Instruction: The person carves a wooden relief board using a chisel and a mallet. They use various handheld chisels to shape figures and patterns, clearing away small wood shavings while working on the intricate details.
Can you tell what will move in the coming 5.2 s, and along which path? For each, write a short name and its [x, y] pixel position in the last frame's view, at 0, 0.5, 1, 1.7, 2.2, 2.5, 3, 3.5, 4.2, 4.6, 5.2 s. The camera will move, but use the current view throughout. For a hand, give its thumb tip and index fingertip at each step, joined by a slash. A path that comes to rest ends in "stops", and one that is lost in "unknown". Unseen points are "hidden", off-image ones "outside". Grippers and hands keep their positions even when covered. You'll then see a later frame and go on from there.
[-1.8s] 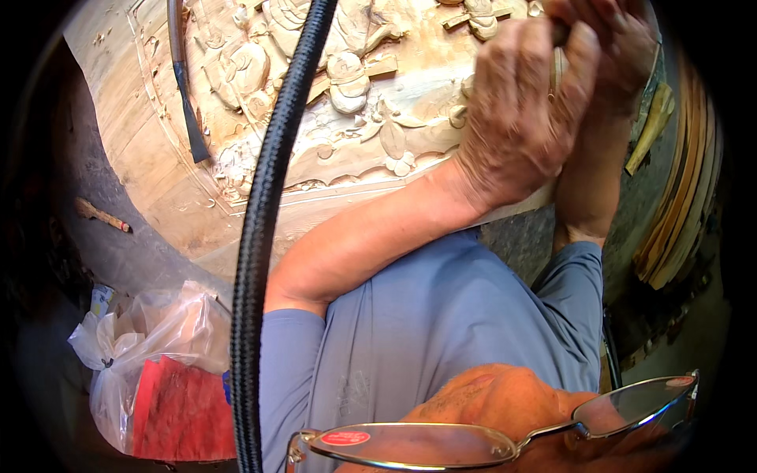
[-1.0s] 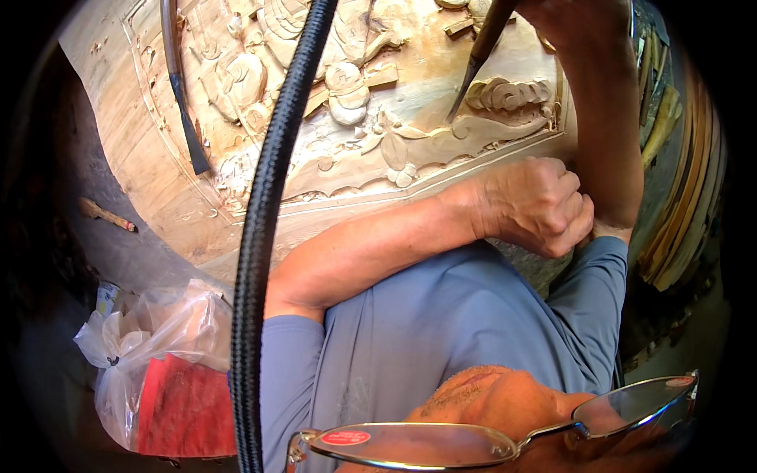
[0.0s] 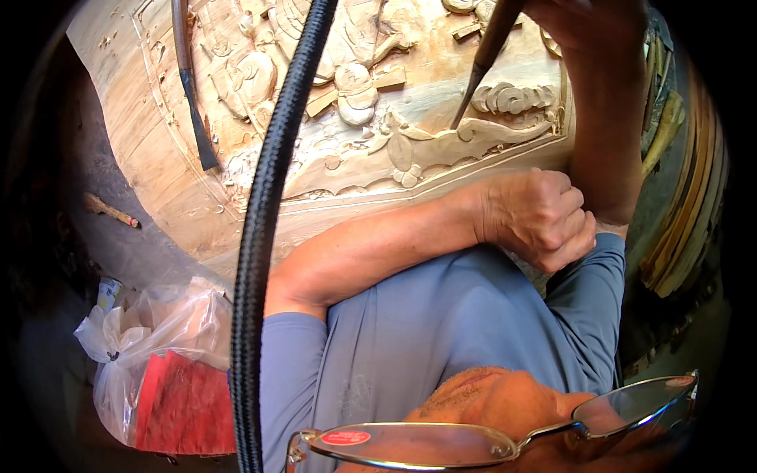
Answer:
narrow chisel with brown wooden handle: [491, 45] [465, 44] [529, 64] [598, 100] [640, 49] [650, 35] [635, 66] hidden hidden hidden hidden
left hand: [583, 231]/[575, 215] [580, 224]/[576, 211] [574, 225]/[572, 209] [521, 234]/[519, 223] [517, 226]/[513, 221] [519, 214]/[516, 214] [511, 199]/[508, 202] [516, 196]/[504, 198] [530, 208]/[516, 210] [500, 92]/[507, 63] [468, 35]/[461, 24]

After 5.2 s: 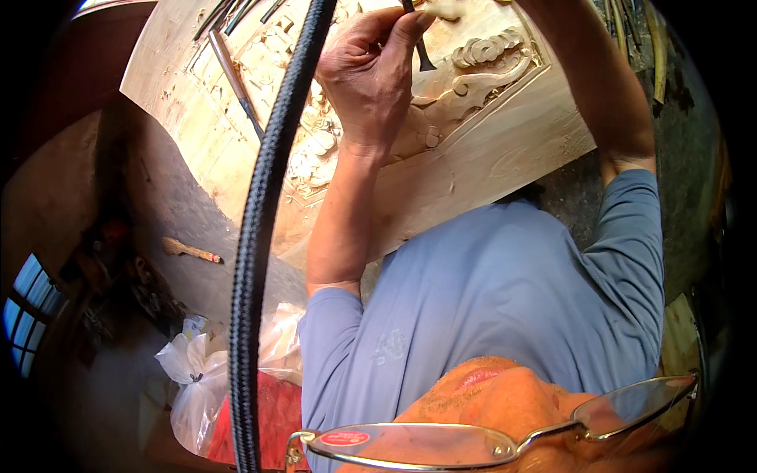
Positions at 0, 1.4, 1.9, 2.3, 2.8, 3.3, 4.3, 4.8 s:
fishtail chisel with dark metal shaft: [415, 26] [425, 51] [421, 50] [435, 50] [425, 49] [425, 50] [416, 50] [424, 54]
left hand: [417, 21]/[411, 16] [410, 17]/[401, 23] [413, 19]/[403, 24] [417, 20]/[408, 26] [410, 22]/[406, 21] [411, 17]/[402, 15] [403, 20]/[392, 16] [413, 26]/[401, 34]

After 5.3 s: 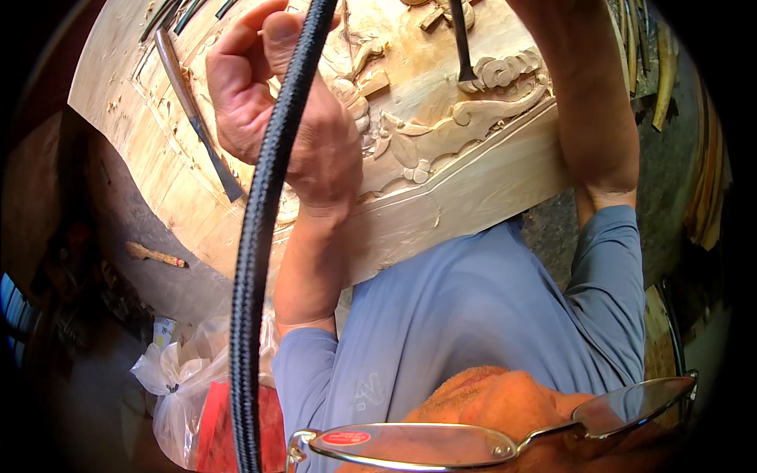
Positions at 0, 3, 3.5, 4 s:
fishtail chisel with dark metal shaft: [459, 26] [623, 95] [594, 144] [470, 112]
left hand: [292, 13]/[286, 6] [291, 119]/[234, 90] [511, 164]/[506, 149] [550, 226]/[520, 177]

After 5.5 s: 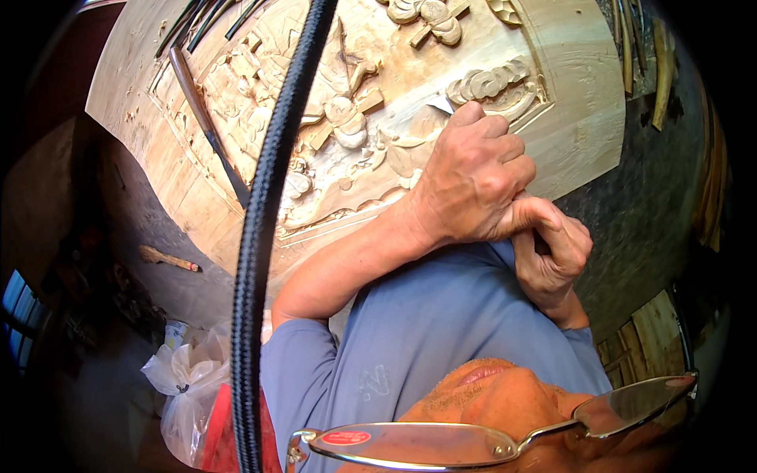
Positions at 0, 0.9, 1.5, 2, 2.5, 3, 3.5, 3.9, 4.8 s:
fishtail chisel with dark metal shaft: [442, 106] [441, 106] [442, 100] [445, 97] [439, 81] [456, 106] [445, 88] [462, 149] [418, 94]
left hand: [555, 235]/[496, 188] [561, 220]/[492, 190] [560, 216]/[492, 189] [565, 212]/[494, 189] [566, 182]/[498, 175] [572, 232]/[507, 196] [576, 215]/[507, 188] [575, 266]/[527, 221] [571, 177]/[504, 174]
right hand: [520, 208]/[517, 207] [513, 212]/[510, 208] [509, 213]/[506, 206] [513, 215]/[507, 205] [505, 200]/[504, 196] [525, 217]/[518, 210] [522, 210]/[519, 196] [527, 238]/[537, 248] [516, 196]/[518, 199]

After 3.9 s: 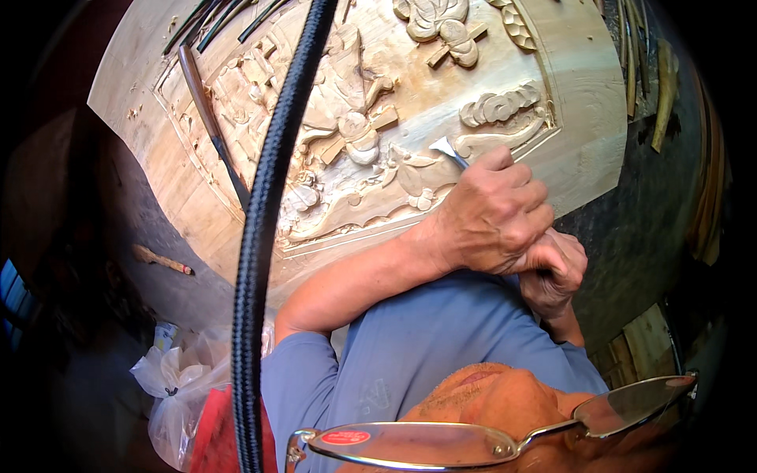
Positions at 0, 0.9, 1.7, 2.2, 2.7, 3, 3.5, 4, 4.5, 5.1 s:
fishtail chisel with dark metal shaft: [457, 157] [419, 106] [411, 102] [401, 96] [522, 196] [516, 189] [416, 99] [484, 153] stops
left hand: [560, 265]/[515, 224] [555, 183]/[495, 181] [557, 170]/[497, 166] [545, 144]/[494, 155] [538, 139]/[508, 150] [537, 132]/[501, 147] [540, 196]/[503, 124] [511, 229]/[466, 129] [521, 238]/[469, 121] [520, 237]/[464, 121]
right hand: [515, 240]/[524, 249] [506, 201]/[507, 203] [518, 191]/[515, 185] [520, 185]/[522, 172] [585, 325]/[550, 201] [567, 302]/[554, 191] [512, 175]/[512, 136] [515, 188]/[494, 156] [523, 176]/[498, 148] [513, 178]/[492, 152]

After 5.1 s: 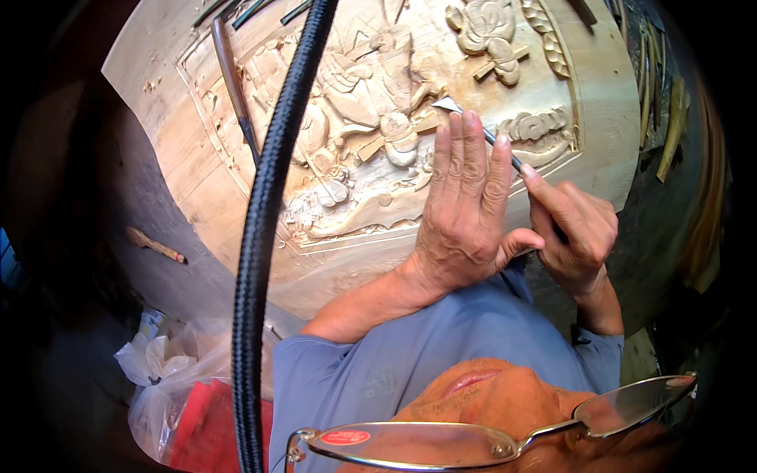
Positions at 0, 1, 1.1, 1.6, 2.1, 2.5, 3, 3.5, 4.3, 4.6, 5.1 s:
fishtail chisel with dark metal shaft: [518, 164] [531, 140] [528, 137] [587, 113] [533, 173] [538, 170] [534, 166] [536, 175] [543, 174] [546, 159] [534, 185]
left hand: [542, 247]/[503, 135] [552, 229]/[510, 126] [552, 228]/[509, 124] [546, 244]/[524, 156] [542, 229]/[506, 148] [544, 230]/[512, 147] [545, 226]/[508, 142] [541, 229]/[512, 154] [532, 220]/[519, 152] [533, 220]/[514, 139] [527, 217]/[511, 160]
right hand: [537, 193]/[526, 167] [560, 165]/[544, 144] [560, 160]/[543, 140] [591, 160]/[589, 133] [553, 207]/[547, 179] [559, 204]/[552, 176] [555, 202]/[548, 175] [558, 209]/[551, 182] [567, 205]/[559, 181] [573, 187]/[562, 161] [553, 216]/[547, 190]

